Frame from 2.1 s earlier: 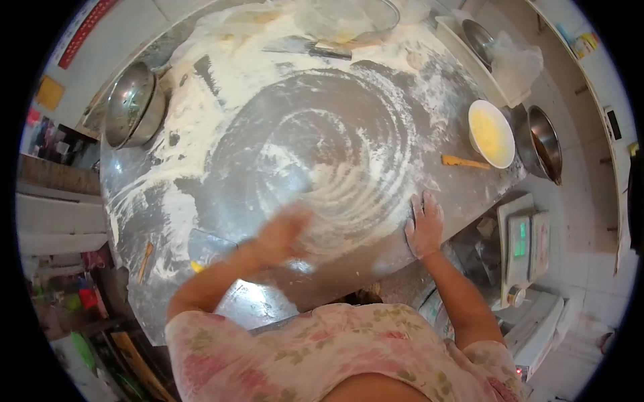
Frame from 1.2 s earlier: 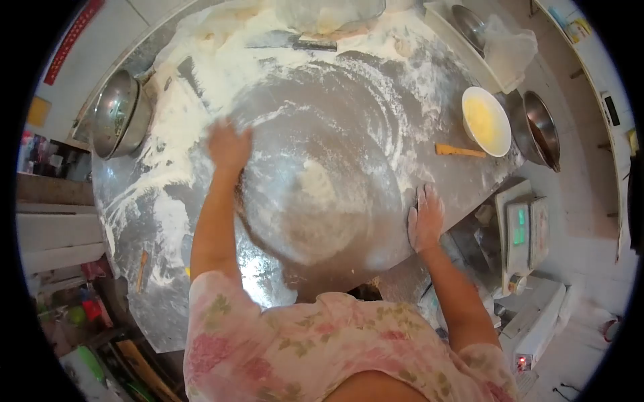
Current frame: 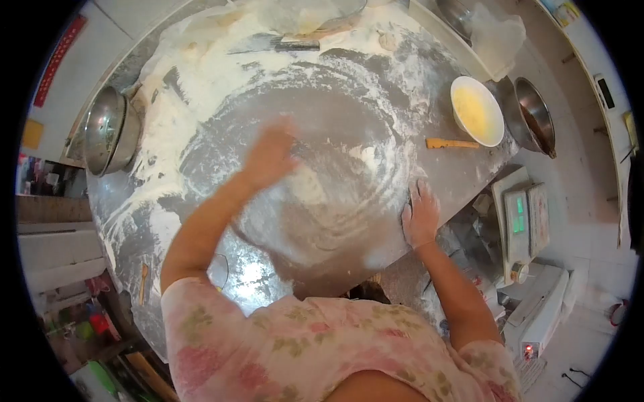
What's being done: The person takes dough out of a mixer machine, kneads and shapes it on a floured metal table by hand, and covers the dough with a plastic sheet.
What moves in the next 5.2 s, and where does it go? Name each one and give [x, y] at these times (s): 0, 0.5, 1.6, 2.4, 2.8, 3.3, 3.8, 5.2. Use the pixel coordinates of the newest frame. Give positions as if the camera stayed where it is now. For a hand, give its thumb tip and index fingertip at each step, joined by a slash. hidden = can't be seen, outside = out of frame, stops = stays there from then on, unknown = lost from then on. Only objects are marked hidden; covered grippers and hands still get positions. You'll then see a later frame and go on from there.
left hand: [300, 160]/[295, 131] [251, 144]/[234, 126] [354, 290]/[350, 278] [436, 324]/[436, 316] [475, 337]/[474, 330] [437, 355]/[432, 351] outside/[391, 401] [387, 395]/[384, 391]
right hand: [409, 208]/[415, 185] [407, 208]/[414, 183] [417, 387]/[418, 385] outside outside [453, 398]/[451, 396] [479, 387]/[478, 383] [467, 390]/[465, 389]

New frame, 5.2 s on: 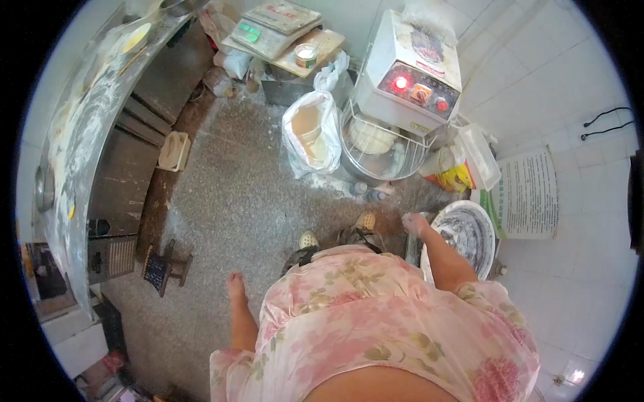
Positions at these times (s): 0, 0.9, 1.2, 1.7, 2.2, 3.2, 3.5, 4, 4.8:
left hand: [240, 274]/[240, 272] [248, 287]/[249, 289] [250, 292]/[248, 291] [251, 287]/[247, 283] [252, 285]/[249, 283] [250, 279]/[251, 279] stops
right hand: [403, 222]/[403, 224] [395, 231]/[393, 230] [399, 238]/[396, 235] [399, 239]/[397, 235] [399, 238]/[398, 238] [402, 240]/[400, 236] [404, 244]/[402, 239] [406, 247]/[405, 243] [399, 215]/[397, 213]

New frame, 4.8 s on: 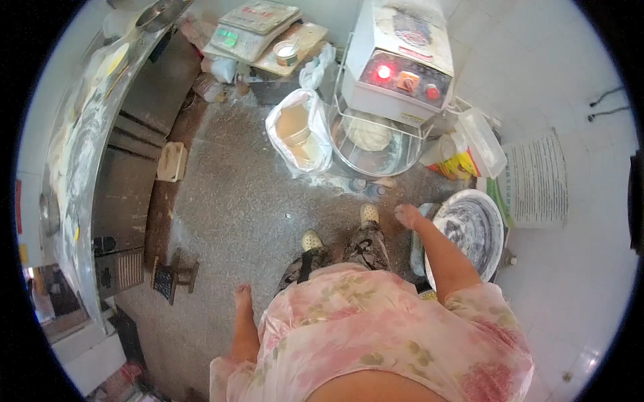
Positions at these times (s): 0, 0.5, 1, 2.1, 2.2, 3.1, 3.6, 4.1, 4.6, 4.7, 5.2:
wire mixer bowl guard: [377, 136] [377, 136] outside [387, 7] [387, 7] [387, 7] hidden hidden hidden hidden hidden
left hand: [249, 287]/[248, 286] [272, 326]/[269, 324] [306, 300]/[303, 302] [277, 217]/[280, 220] [287, 216]/[290, 219] [319, 219]/[320, 221] [336, 197]/[338, 198] [334, 193]/[337, 195] [342, 199]/[344, 200] [344, 200]/[346, 201] [338, 197]/[342, 199]
right hand: [396, 213]/[394, 212] [378, 185]/[379, 175] outside [302, 149]/[303, 148] [308, 143]/[308, 143] [356, 129]/[353, 129] [399, 121]/[402, 112] [373, 125]/[375, 119] [345, 136]/[350, 134] [357, 155]/[361, 153] [345, 116]/[348, 112]

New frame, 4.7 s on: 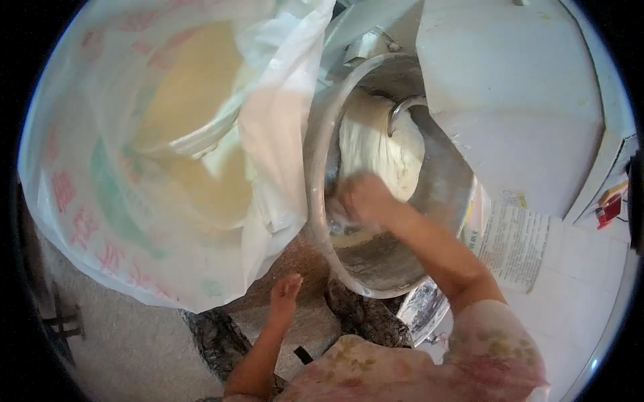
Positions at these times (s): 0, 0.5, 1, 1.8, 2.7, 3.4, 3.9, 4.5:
large lump of white dough: [380, 151] [371, 172] [366, 171] [371, 177] hidden [362, 167] [368, 174] [364, 183]
left hand: [297, 281]/[297, 276] [285, 275]/[288, 271] [290, 285]/[290, 279] [286, 276]/[286, 272] [285, 279]/[287, 276] [284, 283]/[288, 279] [282, 271]/[284, 267] [280, 268]/[285, 267]
right hand: [347, 202]/[355, 196] [347, 101]/[354, 91] [343, 123]/[350, 119] [412, 184]/[407, 192] unknown

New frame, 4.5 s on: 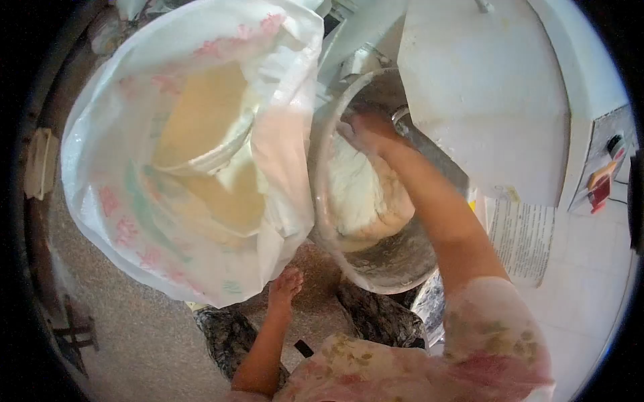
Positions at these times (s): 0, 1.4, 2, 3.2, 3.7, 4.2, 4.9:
large lump of white dough: [366, 189] [371, 212] [354, 205] hidden hidden hidden hidden
left hand: [291, 272]/[295, 272] [420, 258]/[413, 232] [318, 194]/[307, 190] unknown
right hand: [342, 129]/[349, 120] [430, 220]/[422, 210] [392, 167]/[378, 174] unknown

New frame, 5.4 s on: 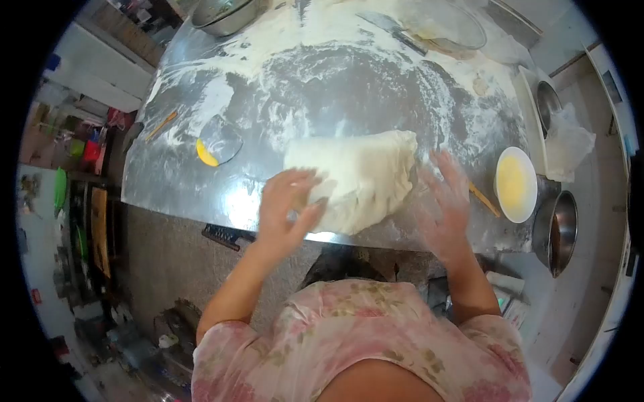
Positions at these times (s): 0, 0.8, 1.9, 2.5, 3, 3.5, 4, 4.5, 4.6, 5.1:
large lump of white dough: [352, 179] [350, 133] [340, 133] [338, 165] [339, 153] [340, 195] [350, 154] [346, 134] [343, 159] [337, 201]
left hand: [317, 209]/[316, 182] [328, 69]/[319, 66] [320, 67]/[316, 69] [334, 170]/[336, 155] [331, 118]/[333, 103] [302, 244]/[301, 226] [341, 129]/[336, 109] [330, 145]/[322, 130] [315, 205]/[312, 187] [297, 215]/[299, 187]
right hand: [398, 209]/[406, 171] [342, 68]/[355, 71] [338, 89]/[341, 93] [338, 39]/[342, 29] [395, 76]/[391, 71] [349, 246]/[354, 222] [364, 133]/[376, 108] [380, 119]/[385, 127] [369, 175]/[380, 165] [318, 217]/[324, 186]

